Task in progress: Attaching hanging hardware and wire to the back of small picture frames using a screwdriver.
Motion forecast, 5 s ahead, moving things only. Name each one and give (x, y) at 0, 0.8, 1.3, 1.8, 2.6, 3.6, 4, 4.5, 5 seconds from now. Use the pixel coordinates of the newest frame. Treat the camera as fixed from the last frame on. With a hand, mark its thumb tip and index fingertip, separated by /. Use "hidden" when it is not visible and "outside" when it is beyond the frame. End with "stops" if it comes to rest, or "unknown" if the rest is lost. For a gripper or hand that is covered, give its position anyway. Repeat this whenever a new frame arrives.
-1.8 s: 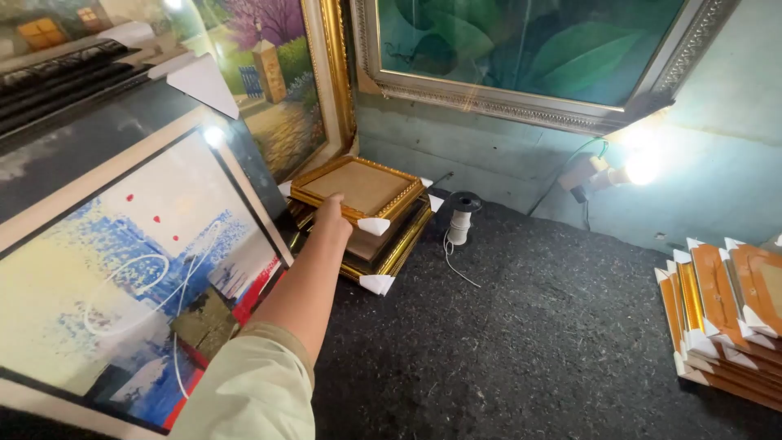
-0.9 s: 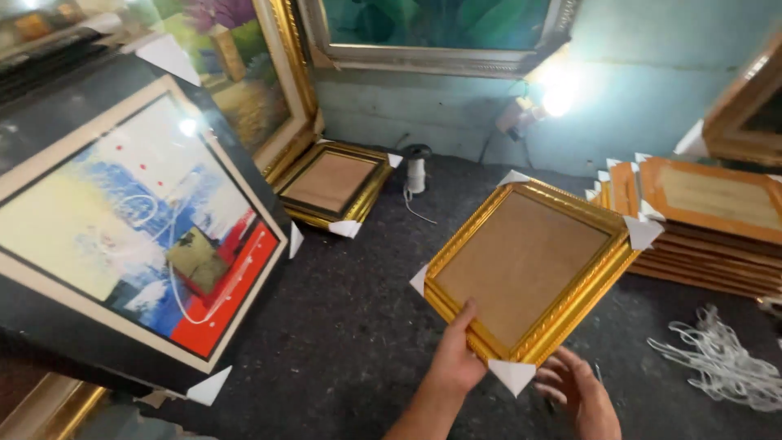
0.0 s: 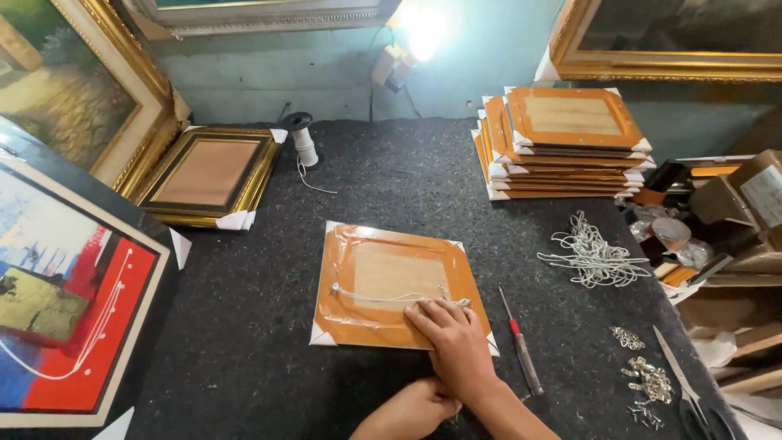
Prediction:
small gold picture frame with orange taped back: (398, 286) (389, 301) stops
white hanging cord: (386, 298) (364, 334) (372, 321) (373, 321) (378, 321) stops
left hand: (461, 402)/(457, 412) (430, 329)/(431, 323) (433, 318)/(432, 308) (435, 314)/(431, 311) (435, 314)/(436, 312) (431, 326)/(433, 316) (430, 324)/(435, 308) (432, 325)/(437, 315) (430, 328)/(427, 318)
right hand: (431, 337)/(407, 314) (440, 324)/(438, 313) (447, 314)/(441, 314) stops

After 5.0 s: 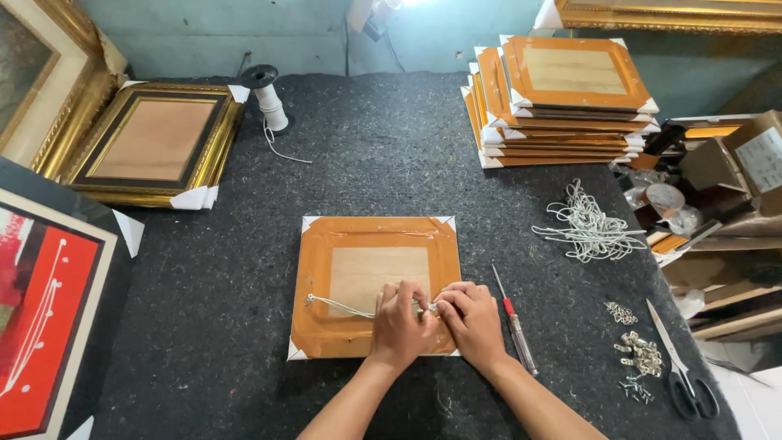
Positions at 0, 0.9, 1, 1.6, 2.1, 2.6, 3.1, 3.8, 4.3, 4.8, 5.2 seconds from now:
white hanging cord: (369, 314) (371, 311) (371, 309) (371, 308) (372, 307) (372, 305) (373, 305) (376, 309) (378, 309) (381, 308) (387, 312)
left hand: (423, 314)/(419, 304) (425, 311)/(428, 304) (430, 310)/(432, 303) (430, 305)/(435, 302) (425, 305)/(430, 304) (421, 308)/(417, 300) (439, 316)/(431, 297) (426, 305)/(415, 300) (423, 300)/(414, 301) (432, 309)/(435, 289) (444, 307)/(450, 295)
right hand: (440, 302)/(436, 304) (442, 302)/(436, 303) (442, 303)/(436, 303) (443, 302)/(437, 301) (444, 305)/(437, 299) (445, 304)/(439, 298) (453, 302)/(449, 301) (463, 313)/(460, 316) (476, 304)/(489, 274) (466, 300)/(484, 268) (466, 299)/(473, 275)

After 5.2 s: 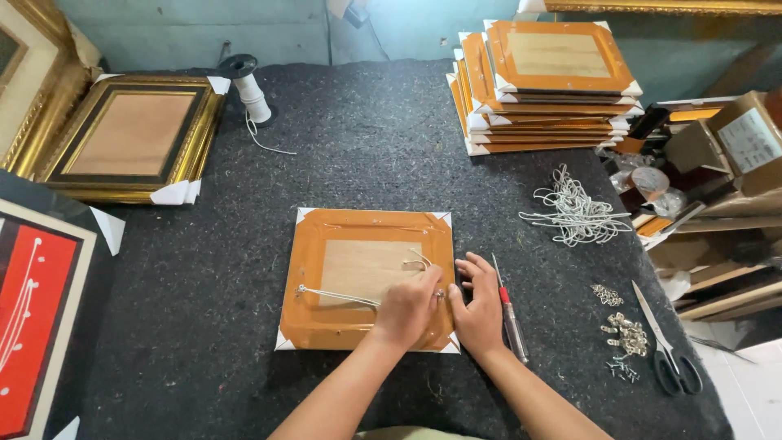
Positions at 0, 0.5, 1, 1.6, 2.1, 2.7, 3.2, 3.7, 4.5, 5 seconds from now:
white hanging cord: (374, 302) (377, 302) (370, 299) (364, 291) (367, 294) (368, 296) (387, 287) (356, 312) (351, 289) (372, 319)
left hand: (431, 295)/(436, 283) (430, 295)/(436, 278) (431, 292)/(431, 278) (426, 295)/(428, 269) (421, 281)/(419, 267) (426, 292)/(423, 268) (398, 257)/(384, 229) (412, 333)/(407, 296) (332, 280)/(326, 243) (373, 341)/(374, 300)
right hand: (452, 286)/(458, 262) (451, 290)/(446, 272) (447, 289)/(440, 277) (447, 289)/(439, 281) (448, 289)/(440, 283) (448, 289)/(439, 283) stops

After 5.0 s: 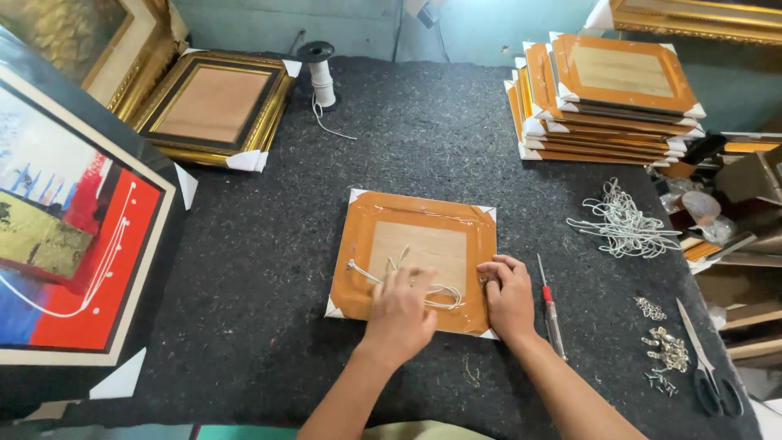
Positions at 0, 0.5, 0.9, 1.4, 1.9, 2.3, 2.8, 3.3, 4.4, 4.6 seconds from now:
white hanging cord: (428, 293) (407, 286) (406, 288) (383, 282) (310, 245) (249, 247) (279, 290) (381, 272) (555, 333) (651, 312)
left hand: (427, 314)/(432, 277) (350, 271)/(345, 252) (346, 271)/(342, 256) (339, 272)/(332, 258) (265, 227)/(233, 208) (172, 245)/(142, 226) (203, 313)/(184, 321) (388, 366)/(370, 296) (519, 354)/(504, 361) (620, 335)/(602, 339)
right hand: (494, 282)/(482, 272) (491, 282)/(479, 272) (491, 282)/(479, 271) (385, 316)/(404, 245) (384, 316)/(401, 242) (308, 308)/(317, 236) (356, 274)/(350, 281) (365, 325)/(373, 337) (604, 306)/(607, 332) (684, 274)/(691, 310)

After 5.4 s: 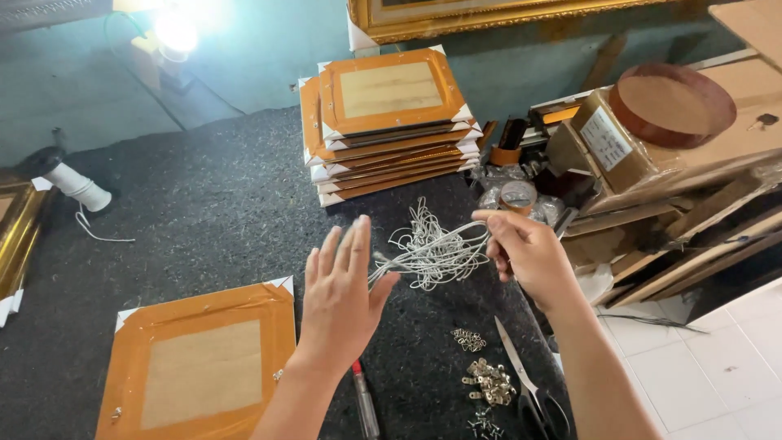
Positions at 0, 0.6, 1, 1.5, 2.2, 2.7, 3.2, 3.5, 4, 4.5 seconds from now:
screwdriver with clear and red handle: (360, 383) (360, 383) (340, 378) (339, 379) (329, 398) (326, 387) (328, 388) (314, 387) (289, 382) (268, 373)
left hand: (389, 272)/(367, 230) (310, 381)/(274, 346) (299, 385)/(267, 353) (292, 408)/(266, 372) (261, 427)/(247, 383) (256, 417)/(251, 377) (259, 416)/(257, 384) (256, 417)/(254, 386) (251, 420)/(250, 387) (248, 400)/(244, 390)
right hand: (491, 221)/(478, 215) (476, 266)/(470, 261) (327, 385)/(331, 340) (310, 409)/(325, 352) outside/(310, 407) (307, 423)/(316, 401) (308, 420)/(318, 398) (295, 416)/(304, 396) (260, 409)/(272, 388) (234, 373)/(261, 374)

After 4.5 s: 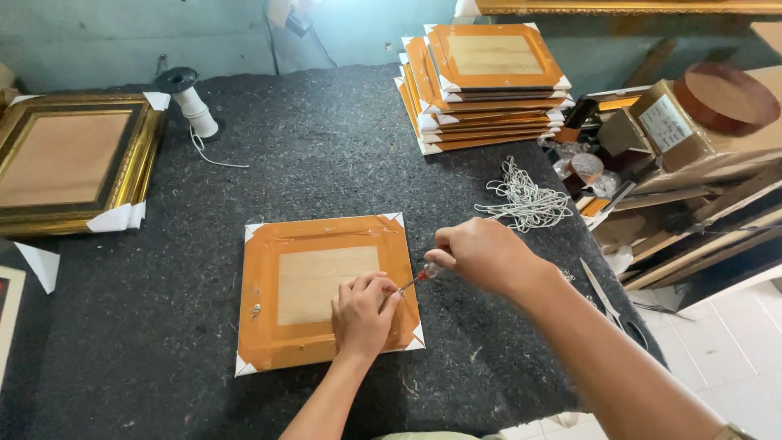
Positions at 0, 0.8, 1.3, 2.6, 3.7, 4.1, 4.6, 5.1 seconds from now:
right hand: (434, 255)/(447, 261) (433, 242)/(445, 234) (442, 268)/(440, 261) (437, 244)/(444, 244) (443, 268)/(440, 253) (422, 260)/(425, 207) (446, 270)/(441, 267) (425, 242)/(439, 245)

